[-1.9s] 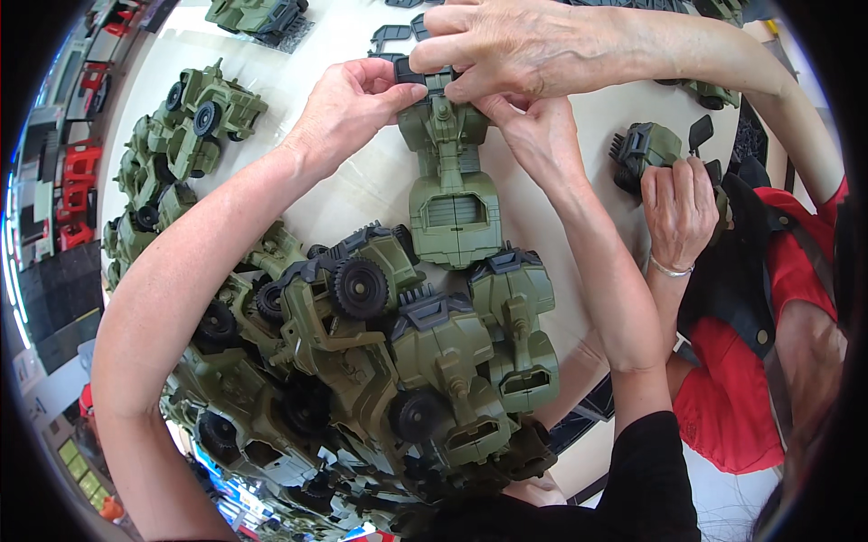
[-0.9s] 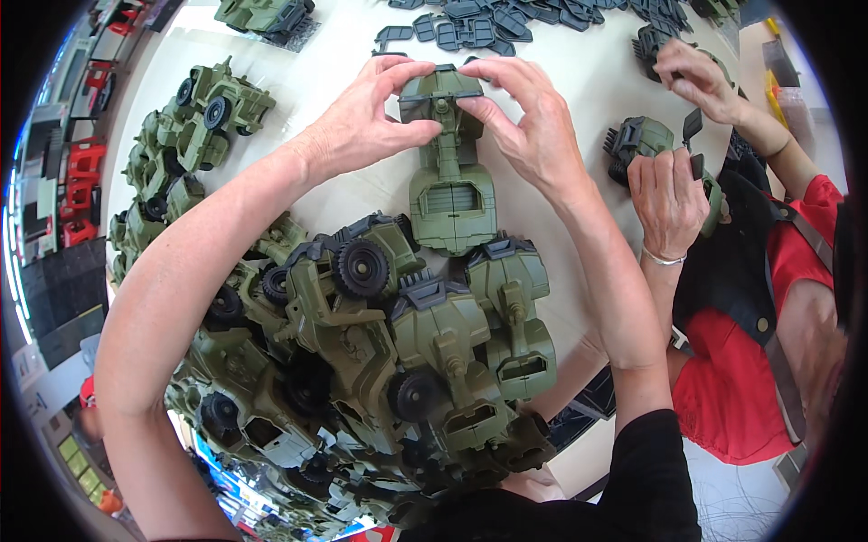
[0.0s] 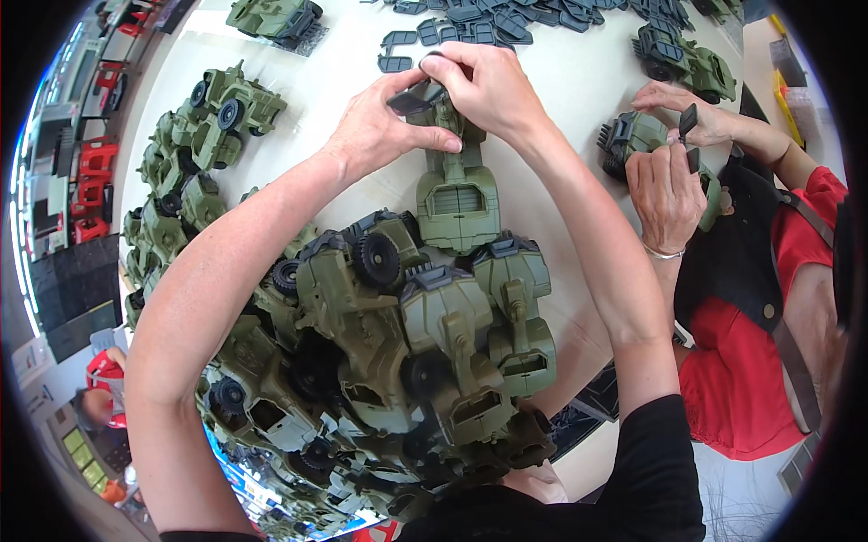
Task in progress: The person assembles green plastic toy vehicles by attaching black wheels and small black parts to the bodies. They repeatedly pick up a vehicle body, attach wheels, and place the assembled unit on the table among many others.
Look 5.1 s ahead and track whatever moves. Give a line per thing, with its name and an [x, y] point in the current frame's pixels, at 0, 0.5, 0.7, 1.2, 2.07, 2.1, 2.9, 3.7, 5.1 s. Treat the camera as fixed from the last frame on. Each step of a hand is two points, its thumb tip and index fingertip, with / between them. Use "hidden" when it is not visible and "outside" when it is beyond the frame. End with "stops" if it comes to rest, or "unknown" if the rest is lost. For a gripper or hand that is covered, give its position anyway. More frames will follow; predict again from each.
black plastic window frame part: [423, 89] [516, 52] [520, 71] [520, 71] [520, 71] [520, 71] [520, 71] hidden hidden
left hand: [456, 146]/[424, 83] [440, 142]/[400, 78] [389, 147]/[377, 120] [387, 523]/[397, 508] [396, 528]/[399, 519] [397, 528]/[400, 519] [417, 512]/[421, 502] outside [291, 512]/[280, 515]
right hand: [430, 66]/[436, 74] [520, 46]/[522, 58] [498, 121]/[517, 110] [434, 104]/[455, 77] [699, 25]/[697, 29] [706, 34]/[704, 37] [663, 68]/[660, 66] [416, 537]/[410, 532] [256, 453]/[254, 437]

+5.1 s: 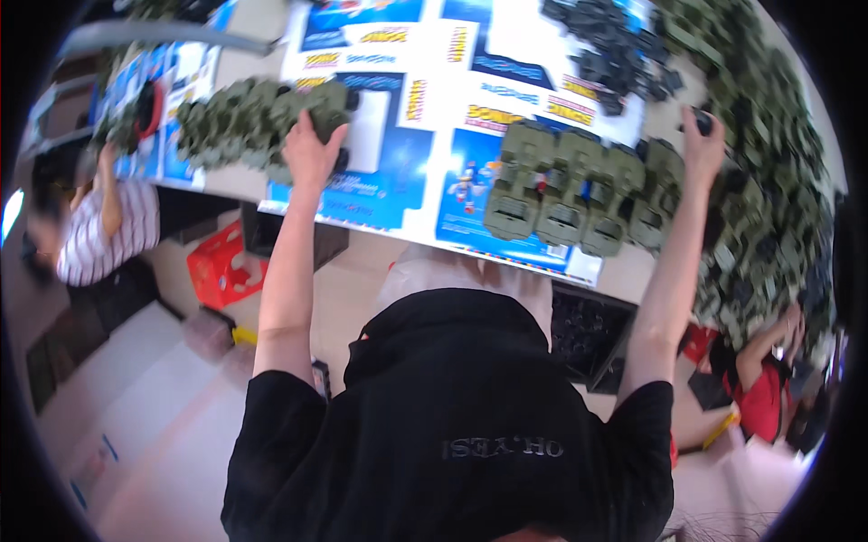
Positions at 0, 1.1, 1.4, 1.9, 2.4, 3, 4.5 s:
green toy jeep with black wheels: [325, 119] [452, 152] [452, 152] [448, 144] [429, 140] [489, 317] [505, 303]
black plastic front grille part: [703, 122] [605, 237] [573, 226] [573, 249] [600, 251] [619, 287] [590, 289]
left hand: [343, 128]/[304, 113] [583, 219]/[582, 206] [550, 214]/[557, 214] [476, 174]/[459, 154] [461, 111]/[435, 84] [520, 354]/[537, 263] [541, 362]/[543, 265]
right hand: [683, 108]/[701, 114] [590, 279]/[611, 193] [549, 255]/[591, 197] [550, 239]/[563, 207] [577, 257]/[592, 221] [635, 318]/[610, 247] [609, 291]/[577, 263]

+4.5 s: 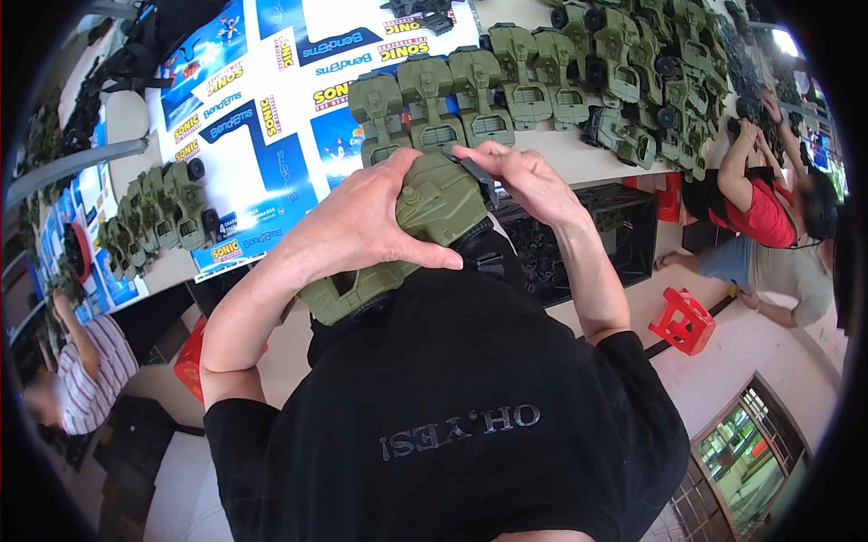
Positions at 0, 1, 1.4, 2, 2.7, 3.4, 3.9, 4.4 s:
green toy jeep with black wheels: [400, 230] [413, 278] [412, 263] [429, 246] [486, 185] [526, 177] [530, 173] [530, 170]
black plastic front grille part: [481, 176] [480, 257] [483, 260] [488, 265] [533, 172] [571, 169] [574, 163] [574, 163]
left hand: [456, 263]/[420, 178] [425, 317]/[443, 216] [422, 310]/[423, 202] [437, 301]/[465, 196] [506, 263]/[509, 132] [548, 245]/[554, 130] [549, 243]/[557, 132] [547, 238]/[560, 130]
right hand: [496, 164]/[458, 162] [466, 196]/[420, 220] [440, 195]/[404, 198] [501, 180]/[443, 186] unknown

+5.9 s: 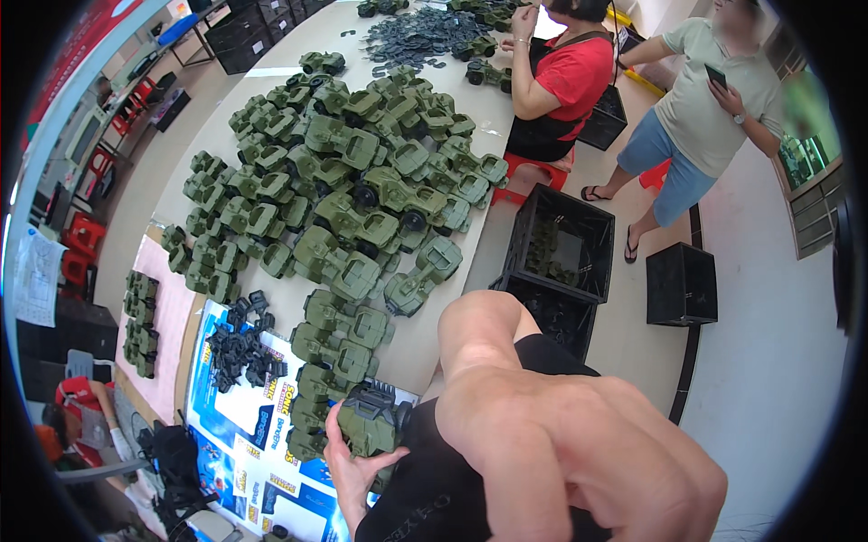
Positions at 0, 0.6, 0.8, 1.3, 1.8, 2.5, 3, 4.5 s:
green toy jeep with black wheels: [370, 428] [369, 429] [370, 429] [368, 429] [367, 428] [361, 427] [334, 416] hidden
black plastic front grille part: [374, 400] [375, 401] [376, 401] [374, 401] [371, 401] [363, 399] [327, 393] hidden
right hand: outside outside outside outside outside outside [357, 417]/[325, 383] [289, 198]/[296, 157]

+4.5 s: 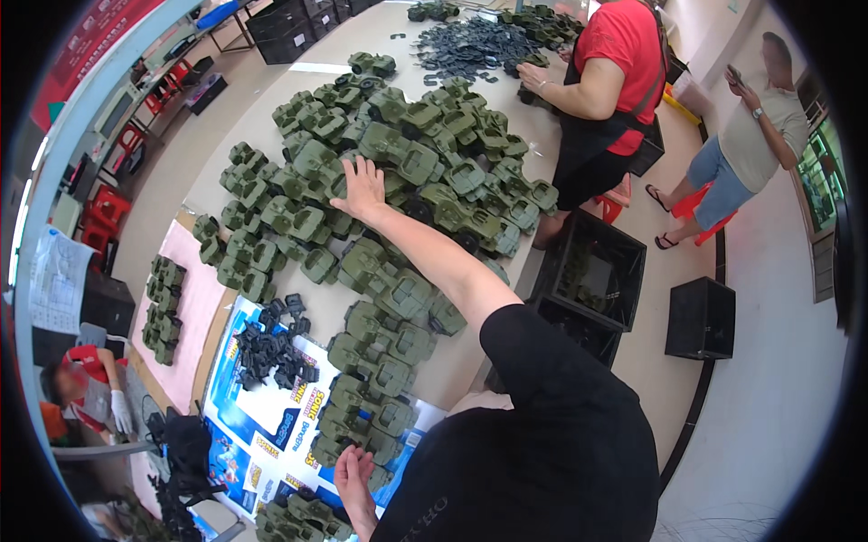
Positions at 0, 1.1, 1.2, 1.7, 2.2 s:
left hand: [350, 453]/[353, 446] [282, 466]/[269, 467] [276, 465]/[266, 464] [263, 471]/[251, 465] [283, 488]/[263, 479]
right hand: [336, 202]/[347, 161] [532, 293]/[531, 281] [515, 292]/[514, 281] [493, 347]/[489, 336] [551, 297]/[552, 271]

